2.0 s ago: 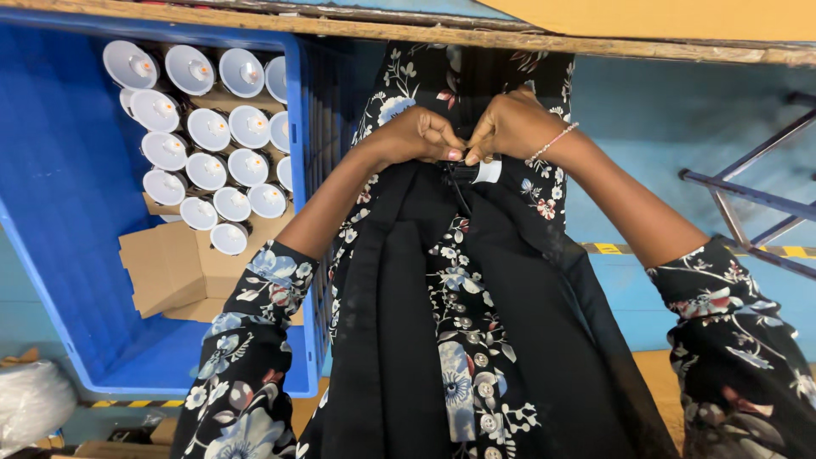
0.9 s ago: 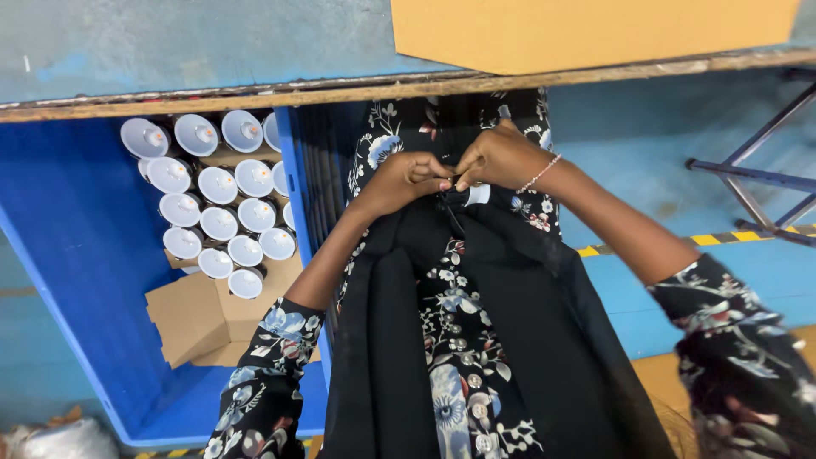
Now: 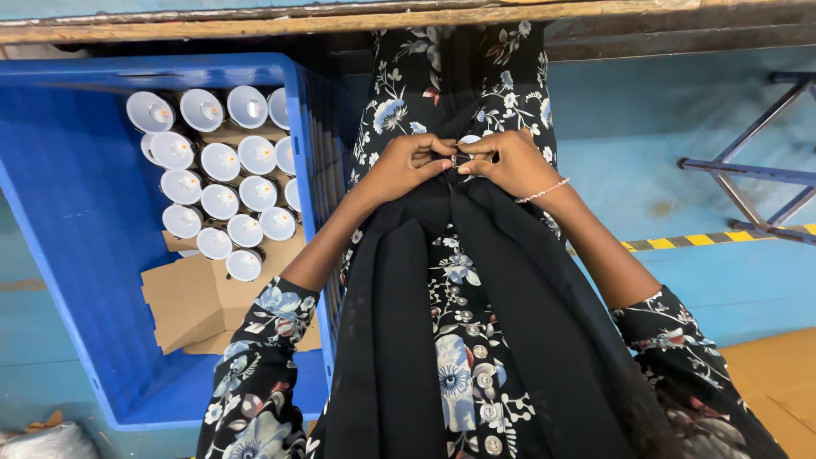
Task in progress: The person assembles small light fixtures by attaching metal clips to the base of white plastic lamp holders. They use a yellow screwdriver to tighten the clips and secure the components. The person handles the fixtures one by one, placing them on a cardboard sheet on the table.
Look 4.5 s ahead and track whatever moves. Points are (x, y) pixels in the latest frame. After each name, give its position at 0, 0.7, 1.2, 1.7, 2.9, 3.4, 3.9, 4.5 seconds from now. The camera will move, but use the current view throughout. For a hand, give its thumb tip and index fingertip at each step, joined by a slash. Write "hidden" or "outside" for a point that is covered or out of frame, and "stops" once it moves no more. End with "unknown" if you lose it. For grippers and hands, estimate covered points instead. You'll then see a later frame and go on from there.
white and black light fixture: (459, 156) (458, 157) (463, 152) (426, 126) (430, 138) outside outside outside
metal spring clip: (456, 159) (484, 146) (500, 137) (499, 144) (486, 124) (516, 35) outside outside
left hand: (447, 164)/(450, 155) (453, 185)/(452, 138) (447, 192)/(454, 147) (392, 117)/(406, 102) (393, 104)/(417, 128) (402, 112)/(422, 133) (405, 113)/(423, 130) (410, 123)/(423, 125)
right hand: (464, 169)/(461, 145) (488, 154)/(474, 148) (506, 138)/(493, 135) (507, 140)/(491, 144) (457, 135)/(458, 135) unknown

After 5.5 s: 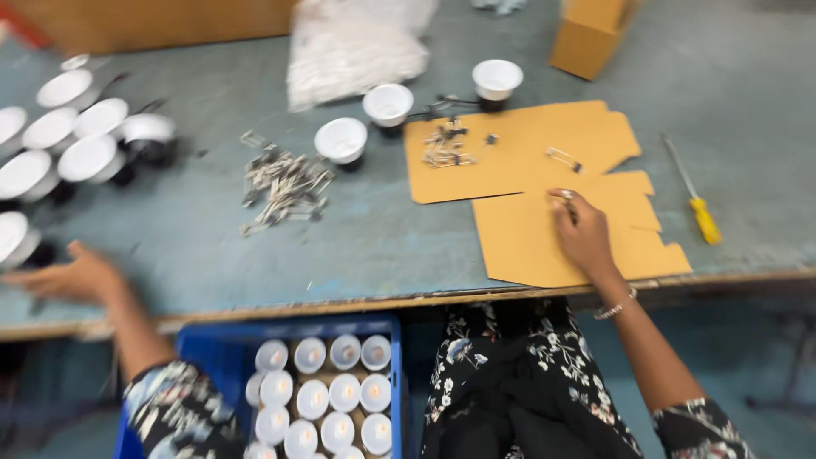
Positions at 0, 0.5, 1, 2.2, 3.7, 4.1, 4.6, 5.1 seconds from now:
metal spring clip: (567, 201) (568, 215) (572, 214) (569, 326) hidden (503, 337) (497, 338) hidden
right hand: (556, 203)/(552, 193) (554, 211)/(549, 208) (562, 210)/(555, 206) (571, 324)/(555, 326) (506, 335)/(499, 338) (537, 336)/(537, 320) (684, 294)/(662, 288) (501, 343)/(505, 326)

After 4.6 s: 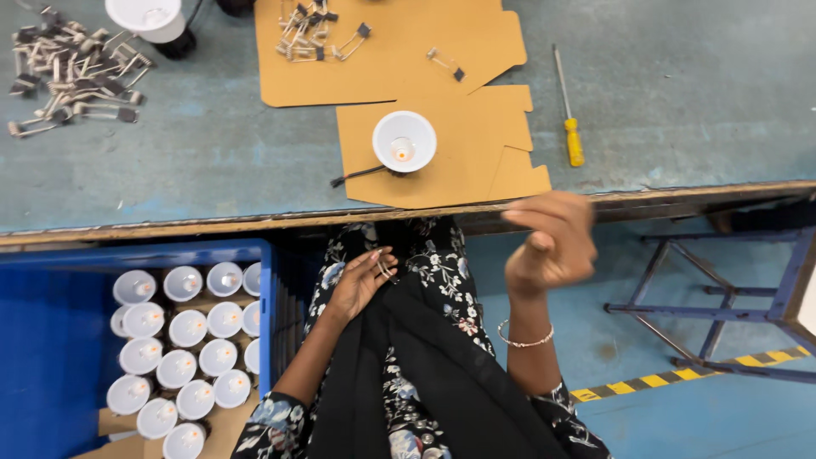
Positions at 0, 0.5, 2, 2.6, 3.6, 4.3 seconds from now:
white and black light fixture: (404, 143) (404, 143) (404, 143) (404, 143) (399, 140) (349, 218)
left hand: (372, 255)/(388, 250) (379, 253)/(394, 246) (384, 251)/(399, 250) (393, 253)/(400, 251) (417, 171)/(361, 138) (330, 243)/(358, 215)
right hand: (526, 216)/(511, 210) (383, 272)/(389, 255) (396, 260)/(388, 258) (399, 266)/(390, 259) (397, 273)/(386, 266) (394, 266)/(382, 264)

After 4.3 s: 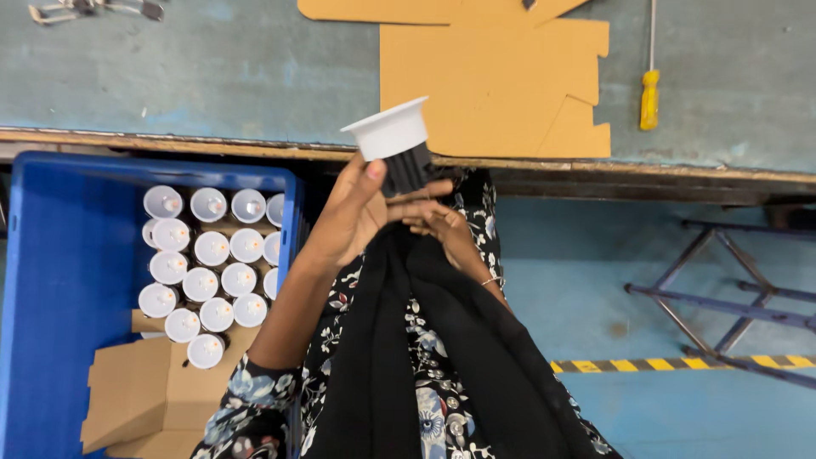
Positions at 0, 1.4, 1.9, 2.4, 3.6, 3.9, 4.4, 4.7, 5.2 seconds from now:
white and black light fixture: (394, 145) (424, 233) (427, 235) (426, 234) (413, 235) (411, 238) (408, 237) (405, 241) (404, 244)
metal spring clip: hidden (420, 259) (421, 257) (430, 247) (413, 239) stops
left hand: (374, 167)/(404, 143) (416, 252)/(421, 222) (411, 231)/(420, 228) (412, 242)/(418, 231) (409, 246)/(408, 234) (411, 249)/(407, 237) stops
right hand: (425, 211)/(413, 207) (426, 250)/(417, 252) (422, 253)/(412, 258) (428, 250)/(426, 251) (417, 244)/(412, 231) (417, 246)/(409, 235) (418, 244)/(412, 235) (418, 250)/(416, 236) (417, 245)/(407, 230)

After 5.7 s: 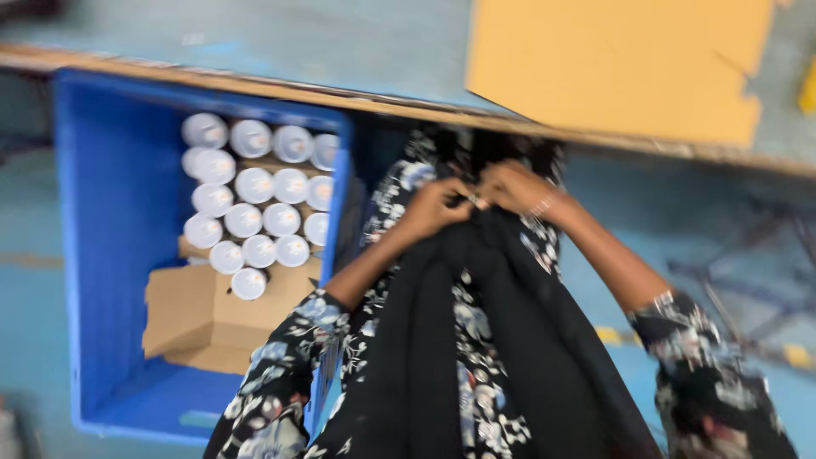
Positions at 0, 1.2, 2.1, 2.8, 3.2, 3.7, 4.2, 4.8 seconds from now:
white and black light fixture: (464, 200) (478, 200) (483, 200) hidden hidden hidden (459, 208) (467, 218)
left hand: (470, 206)/(468, 197) (478, 216)/(477, 199) (485, 217)/(482, 201) (488, 213)/(483, 195) (474, 216)/(471, 200) (463, 217)/(460, 204) (461, 217)/(459, 206) (462, 209)/(460, 206)
right hand: (481, 200)/(480, 196) (488, 212)/(481, 201) (497, 213)/(491, 205) (491, 214)/(483, 203) (480, 220)/(474, 207) (470, 218)/(467, 208) stops

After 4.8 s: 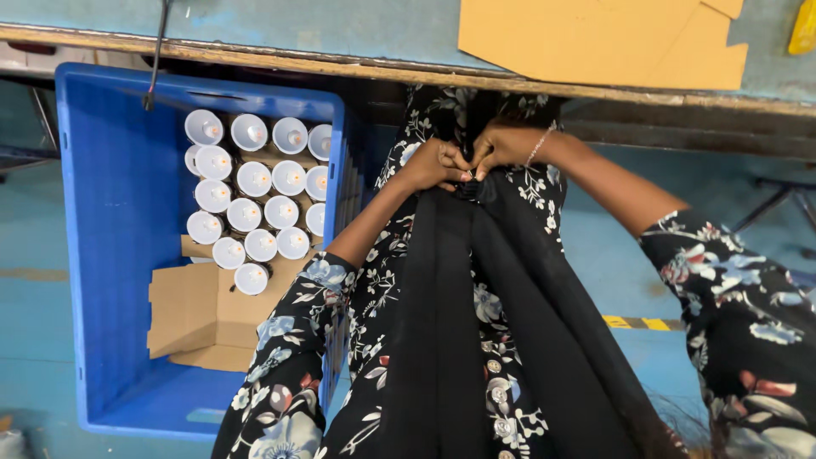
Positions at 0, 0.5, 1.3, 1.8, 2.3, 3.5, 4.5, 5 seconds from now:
white and black light fixture: (472, 185) (473, 169) (451, 196) (488, 230) (385, 169) outside outside outside
metal spring clip: (469, 175) (477, 170) (447, 183) hidden hidden hidden outside outside
black LED housing with cable: outside outside outside outside outside outside outside (419, 61)
left hand: (467, 176)/(464, 173) (474, 184)/(478, 155) (422, 192)/(428, 164) (486, 210)/(497, 195) (366, 143)/(374, 144) (267, 123)/(235, 84) outside (428, 99)/(406, 49)
right hand: (479, 181)/(472, 174) (482, 185)/(484, 158) (530, 201)/(515, 191) (544, 191)/(528, 194) (664, 219)/(648, 218) outside outside outside

